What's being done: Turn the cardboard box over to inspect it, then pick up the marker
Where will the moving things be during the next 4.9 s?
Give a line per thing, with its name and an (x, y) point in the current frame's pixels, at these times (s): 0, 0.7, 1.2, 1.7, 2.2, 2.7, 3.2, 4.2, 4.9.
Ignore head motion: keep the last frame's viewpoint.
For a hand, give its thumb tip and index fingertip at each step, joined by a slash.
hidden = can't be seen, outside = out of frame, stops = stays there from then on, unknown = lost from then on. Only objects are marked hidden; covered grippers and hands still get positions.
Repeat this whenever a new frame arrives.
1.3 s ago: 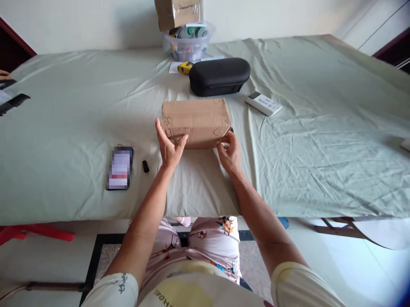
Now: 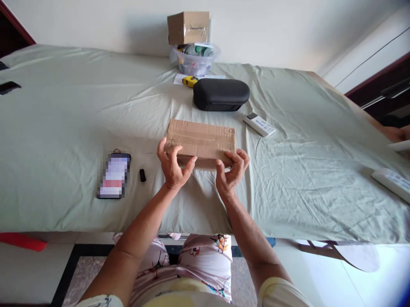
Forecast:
brown cardboard box with pen markings: (201, 142) (196, 136) (199, 138) (195, 133) (198, 129) (201, 128) (204, 126) (199, 133) (203, 133)
left hand: (195, 158)/(180, 146) (202, 167)/(193, 144) (199, 166)/(196, 146) (182, 154)/(185, 139) (181, 161)/(183, 150) (197, 157)/(181, 144) (188, 152)/(187, 149) (199, 156)/(170, 138) (181, 147)/(174, 132)
right hand: (218, 160)/(226, 153) (208, 165)/(203, 158) (226, 151)/(226, 147) (205, 158)/(208, 158) (207, 161)/(207, 162) (203, 160)/(209, 162) (217, 158)/(217, 159) (195, 166)/(195, 166) (225, 151)/(233, 146)

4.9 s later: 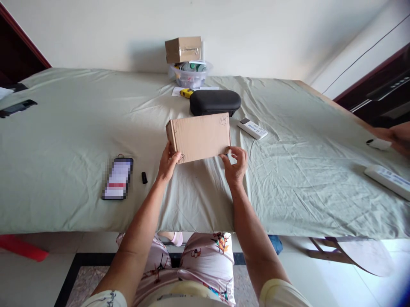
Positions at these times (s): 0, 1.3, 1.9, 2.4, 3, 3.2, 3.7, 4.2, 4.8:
brown cardboard box with pen markings: (199, 137) (194, 144) (194, 144) (196, 145) (197, 142) (198, 146) (199, 144) (197, 143) (188, 142)
left hand: (179, 150)/(173, 138) (181, 163)/(169, 139) (175, 167)/(172, 145) (174, 167)/(173, 145) (180, 154)/(166, 140) (191, 157)/(162, 141) (195, 157)/(165, 142) (187, 155)/(162, 140) (176, 149)/(154, 142)
right hand: (220, 153)/(228, 149) (211, 164)/(213, 162) (213, 166)/(212, 162) (217, 167)/(214, 156) (217, 156)/(218, 154) (206, 160)/(221, 155) (211, 156)/(222, 151) (219, 156)/(219, 152) (199, 165)/(205, 168)

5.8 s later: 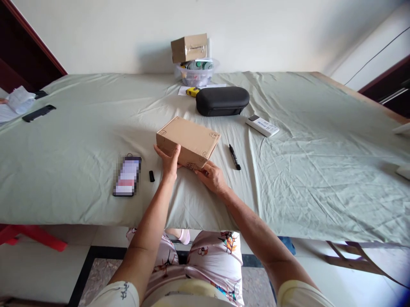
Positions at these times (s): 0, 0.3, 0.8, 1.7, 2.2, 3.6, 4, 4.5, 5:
brown cardboard box with pen markings: (188, 142) (187, 143) (189, 145) (199, 142) (201, 142) (200, 137) (205, 136) (200, 138) (201, 137)
left hand: (177, 142)/(152, 144) (175, 140)/(149, 143) (181, 143)/(157, 140) (204, 165)/(196, 148) (197, 160)/(197, 151) (183, 162)/(185, 159) (189, 159)/(187, 156) (195, 161)/(183, 154) (186, 157)/(185, 155)
right hand: (195, 170)/(194, 170) (194, 171)/(195, 173) (203, 165)/(213, 164) (205, 164)/(202, 160) (223, 154)/(221, 148) (217, 163)/(215, 162) (206, 160)/(219, 157) (205, 163)/(218, 160) (218, 159)/(218, 160)

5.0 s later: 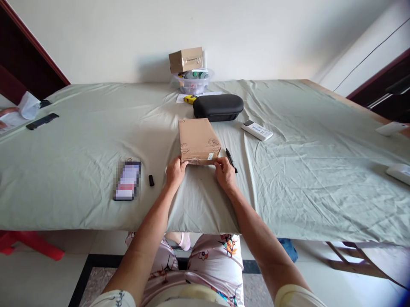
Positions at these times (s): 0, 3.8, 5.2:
brown cardboard box with pen markings: (199, 142) (196, 149) (195, 149)
left hand: (184, 162)/(183, 160) (171, 153)/(171, 140) (171, 153)/(169, 141)
right hand: (215, 162)/(215, 163) (224, 156)/(221, 155) (218, 160)/(219, 159)

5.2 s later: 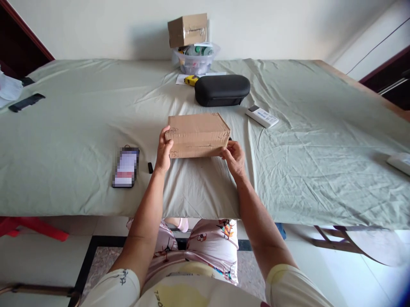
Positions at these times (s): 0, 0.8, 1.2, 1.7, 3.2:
black marker pen: hidden hidden hidden (250, 141) (232, 147)
left hand: (172, 139)/(169, 127) (182, 144)/(178, 132) (181, 146)/(177, 135) (184, 147)/(179, 135) unknown
right hand: (222, 147)/(223, 147) (237, 140)/(232, 149) (233, 153)/(227, 148) (243, 144)/(249, 139) (229, 153)/(226, 148)

